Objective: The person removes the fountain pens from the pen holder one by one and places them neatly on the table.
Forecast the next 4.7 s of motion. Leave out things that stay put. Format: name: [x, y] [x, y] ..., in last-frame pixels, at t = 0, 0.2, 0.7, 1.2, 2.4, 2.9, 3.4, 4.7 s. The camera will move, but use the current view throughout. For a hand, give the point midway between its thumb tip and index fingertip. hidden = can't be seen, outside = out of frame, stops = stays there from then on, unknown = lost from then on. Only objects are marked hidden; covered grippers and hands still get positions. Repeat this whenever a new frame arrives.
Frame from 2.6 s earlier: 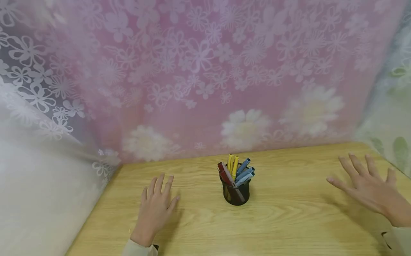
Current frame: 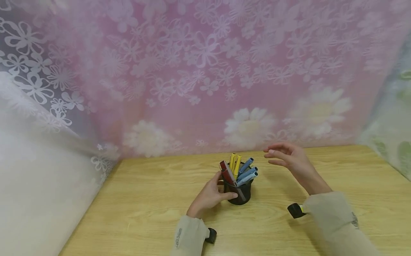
blue fountain pen: [246, 166] [246, 166] [246, 166] [246, 166] [248, 158] [256, 151] [271, 144] [285, 157]
right hand: [271, 149] [267, 151] [258, 153] [253, 158] [255, 145] [269, 136] [290, 127] [297, 142]

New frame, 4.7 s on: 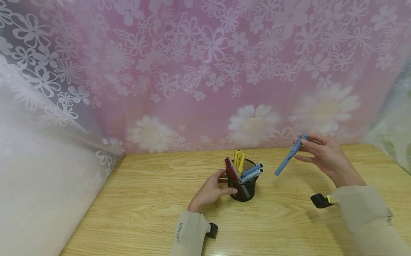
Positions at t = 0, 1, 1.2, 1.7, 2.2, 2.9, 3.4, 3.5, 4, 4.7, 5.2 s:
blue fountain pen: [290, 155] [300, 167] [300, 171] [299, 182] [299, 187] [294, 189] stops
right hand: [303, 140] [307, 148] [306, 151] [298, 162] [294, 169] [292, 170] [296, 164] [296, 160] [291, 152] [277, 156] [269, 158]

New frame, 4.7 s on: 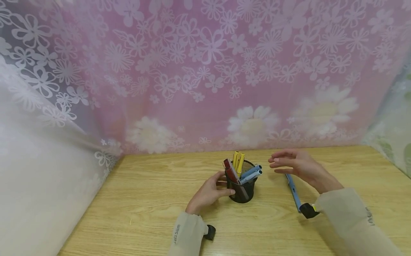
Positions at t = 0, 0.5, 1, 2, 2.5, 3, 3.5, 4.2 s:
blue fountain pen: [251, 171] [251, 171] [251, 171] [252, 167] [254, 161] [257, 158] [270, 150] [284, 152]
right hand: [276, 157] [268, 159] [262, 164] [256, 161] [262, 150] [267, 145] [281, 136] [294, 136]

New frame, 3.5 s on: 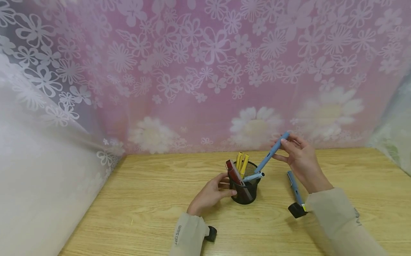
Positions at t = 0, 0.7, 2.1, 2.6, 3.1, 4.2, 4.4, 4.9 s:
blue fountain pen: [272, 152] [287, 154] [306, 188] [305, 191] [304, 192] stops
right hand: [284, 138] [297, 137] [301, 169] [301, 174] [300, 174] [290, 161] [287, 160] [277, 163]

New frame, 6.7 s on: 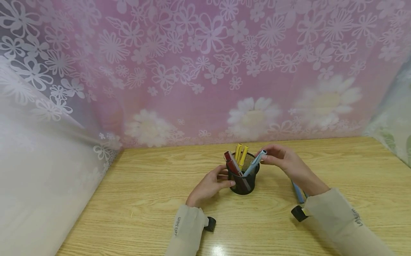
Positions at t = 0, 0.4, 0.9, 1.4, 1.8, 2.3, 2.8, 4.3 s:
pale blue fountain pen: [254, 164] [260, 157] [268, 152] [282, 151] [293, 155] [303, 158] [309, 164] [311, 180]
right hand: [263, 154] [271, 142] [282, 134] [295, 134] [302, 136] [310, 137] [312, 143] [304, 163]

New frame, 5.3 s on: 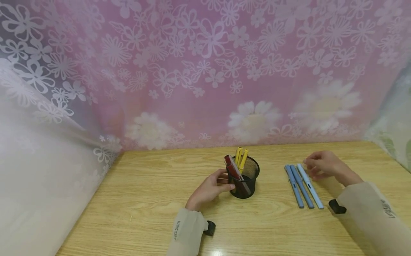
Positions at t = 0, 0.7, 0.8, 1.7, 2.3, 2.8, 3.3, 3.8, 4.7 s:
yellow fountain pen: [243, 161] [243, 161] [243, 161] [243, 161] [243, 161] [243, 161] [243, 162] [245, 161] [254, 153]
right hand: [308, 161] [294, 147] [291, 147] [273, 144] [263, 143] [252, 149] [246, 153] [248, 150] [262, 136]

